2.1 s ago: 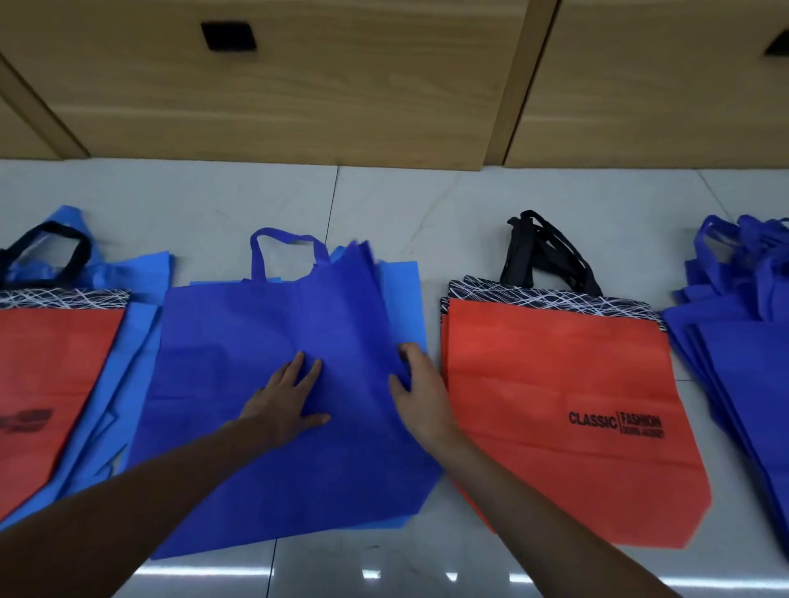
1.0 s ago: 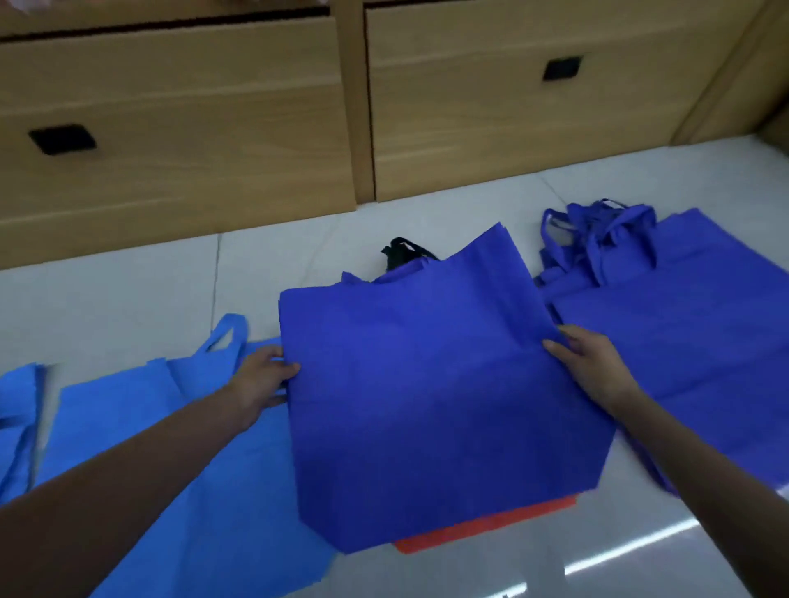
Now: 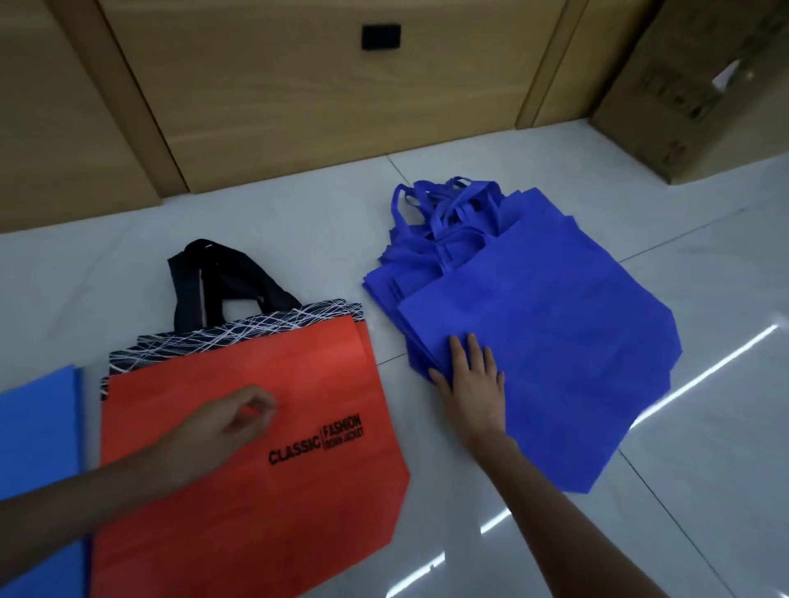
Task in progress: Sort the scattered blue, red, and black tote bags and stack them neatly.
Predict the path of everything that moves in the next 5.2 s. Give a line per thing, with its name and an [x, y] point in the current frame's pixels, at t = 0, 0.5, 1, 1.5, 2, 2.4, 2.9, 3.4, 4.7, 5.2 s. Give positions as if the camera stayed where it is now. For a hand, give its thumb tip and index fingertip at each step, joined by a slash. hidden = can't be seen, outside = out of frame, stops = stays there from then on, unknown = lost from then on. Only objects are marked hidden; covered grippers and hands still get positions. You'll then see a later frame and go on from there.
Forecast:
dark blue tote bag: [542, 339] [391, 347] [391, 347] [391, 347] [391, 347] [391, 347] [391, 347] [391, 347] [391, 347] hidden
left hand: [269, 423]/[279, 418] outside outside unknown
right hand: [433, 369]/[455, 336] [61, 454]/[75, 434] outside outside outside outside outside [154, 418]/[158, 378] [55, 496]/[50, 454] outside

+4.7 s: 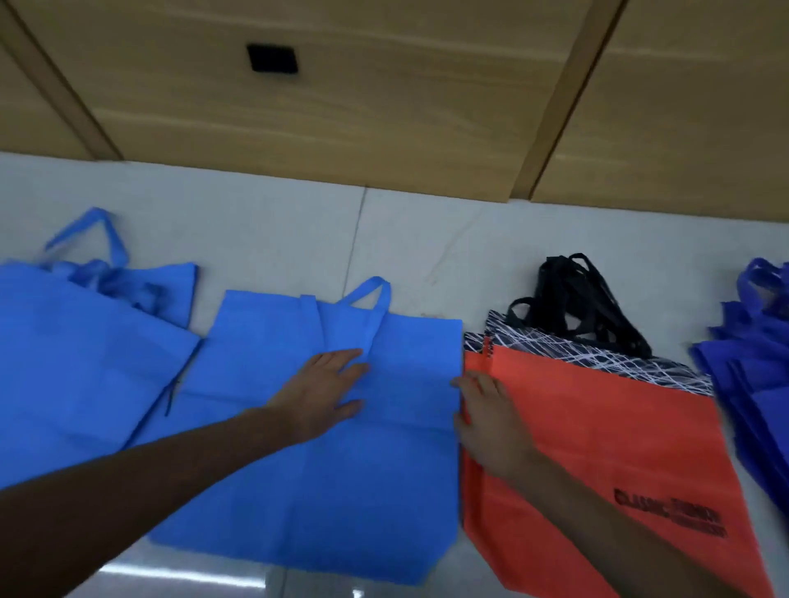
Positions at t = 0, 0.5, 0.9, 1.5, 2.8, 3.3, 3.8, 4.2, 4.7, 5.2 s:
light blue tote bag: [80, 370] [80, 370] outside [99, 408] [306, 433] [303, 432] [307, 438] [296, 439] stops
left hand: [367, 401]/[366, 365] [131, 406]/[93, 367] [86, 410]/[91, 401] [54, 407]/[65, 389] [291, 301]/[298, 295] [306, 307]/[314, 284] [310, 334]/[286, 293] [315, 318]/[312, 296] [254, 410]/[252, 370] [89, 477]/[64, 421]
right hand: [456, 412]/[450, 377] [184, 370]/[180, 364] [157, 370]/[168, 375] [285, 336]/[287, 327] [383, 390]/[382, 368] [370, 328]/[371, 302] [387, 316]/[403, 274] [352, 295]/[371, 279] [280, 417]/[292, 392] [188, 423]/[194, 420]

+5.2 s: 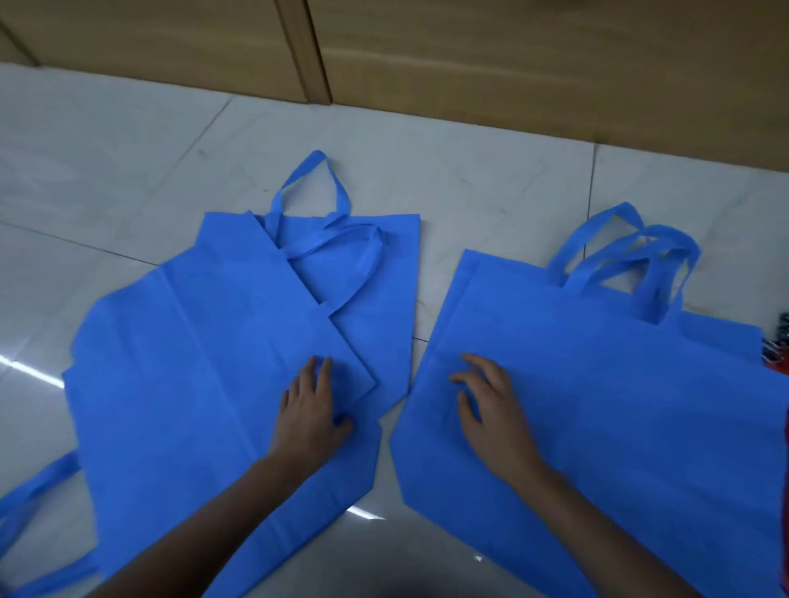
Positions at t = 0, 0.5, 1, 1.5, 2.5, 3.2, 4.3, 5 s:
light blue tote bag: [222, 364] [328, 390] [541, 455] [559, 443] [584, 416] hidden hidden hidden
light blue tote bag: [364, 302] [364, 302] [364, 302] [364, 302] [320, 302] [564, 427] [670, 445] [670, 445]
light blue tote bag: [129, 493] [129, 493] [129, 493] [129, 493] [129, 493] [185, 429] [440, 374] [353, 327]
left hand: [349, 416]/[324, 360] [404, 323]/[425, 328] [448, 374]/[426, 336] [444, 362]/[432, 320] [348, 385]/[323, 348] [379, 439]/[341, 402] [472, 469]/[459, 417] [407, 406]/[428, 377]
right hand: [461, 389]/[450, 383] [423, 385]/[420, 358] [726, 462]/[724, 445] [751, 441]/[769, 414] [427, 305]/[424, 302] [692, 447]/[753, 421] [530, 379]/[532, 361] [583, 317]/[585, 324]

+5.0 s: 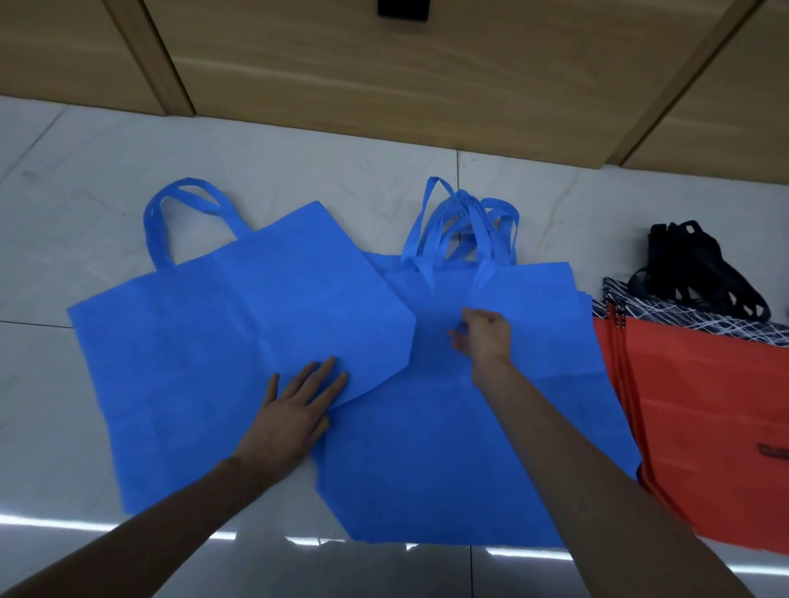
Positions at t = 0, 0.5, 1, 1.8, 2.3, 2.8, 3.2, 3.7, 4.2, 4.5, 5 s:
light blue tote bag: [240, 351] [336, 381] [400, 354] [477, 418] [455, 400] [448, 405] [445, 395] stops
left hand: [319, 419]/[337, 385] [372, 484]/[410, 435] [429, 466]/[431, 435] [372, 340]/[336, 313] [369, 308]/[335, 308] [351, 310]/[305, 294] [414, 395]/[394, 388] [453, 461]/[430, 399] [401, 497]/[429, 406] [419, 538]/[432, 419] [412, 527]/[431, 424]
right hand: [464, 304]/[467, 310] [451, 305]/[452, 313] [524, 318]/[517, 287] [574, 373]/[603, 349] [558, 348]/[572, 347] [563, 363]/[592, 337] [469, 398]/[466, 372] [512, 562]/[491, 480] [449, 531]/[452, 462] [451, 544]/[451, 465] [465, 541]/[457, 471]

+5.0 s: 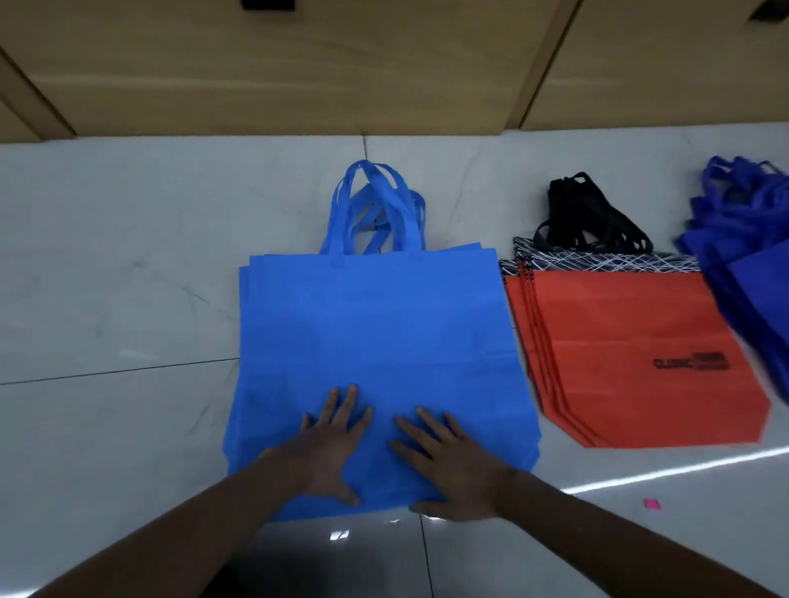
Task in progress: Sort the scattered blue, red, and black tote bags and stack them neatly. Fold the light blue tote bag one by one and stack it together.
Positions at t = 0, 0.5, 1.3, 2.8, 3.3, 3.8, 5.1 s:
light blue tote bag: [382, 370] [383, 360] [375, 341] [379, 346] [381, 348] [384, 380] [390, 397]
left hand: [361, 500]/[369, 404] [328, 439]/[335, 436] [228, 354]/[236, 351] [338, 351]/[322, 315] [286, 350]/[242, 326] [260, 365]/[232, 381] [343, 397]/[341, 350]
right hand: [410, 501]/[399, 441] [406, 468]/[410, 450] [501, 390]/[494, 368] [432, 348]/[437, 322] [490, 360]/[519, 348] [508, 381]/[514, 397] [363, 436]/[375, 405]

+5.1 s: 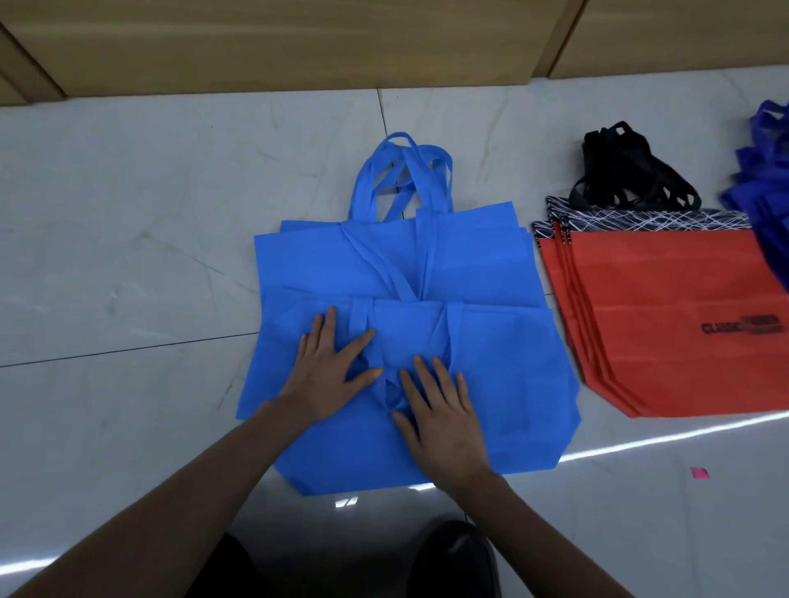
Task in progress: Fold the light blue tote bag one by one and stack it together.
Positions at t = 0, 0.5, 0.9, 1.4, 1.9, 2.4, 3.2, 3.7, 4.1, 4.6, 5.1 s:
light blue tote bag: [419, 370] [407, 377] [401, 357] [406, 360] [495, 351] [503, 363] [411, 374] [408, 382] [410, 389] [374, 367] [262, 183]
left hand: [379, 371]/[368, 322] [281, 363]/[255, 365] [279, 367]/[279, 367] [307, 397]/[311, 340] [425, 360]/[421, 368] [447, 367]/[428, 352] [389, 345]/[378, 317] [397, 389]/[378, 350] [399, 398]/[382, 357] [324, 365]/[322, 345] [225, 208]/[207, 174]
right hand: [398, 410]/[406, 378] [413, 402]/[408, 375] [403, 434]/[408, 358] [448, 401]/[431, 375] [526, 403]/[517, 416] [533, 430]/[563, 409] [431, 356]/[436, 323] [430, 356]/[433, 321] [446, 393]/[452, 358] [444, 360]/[445, 379] [326, 181]/[329, 157]

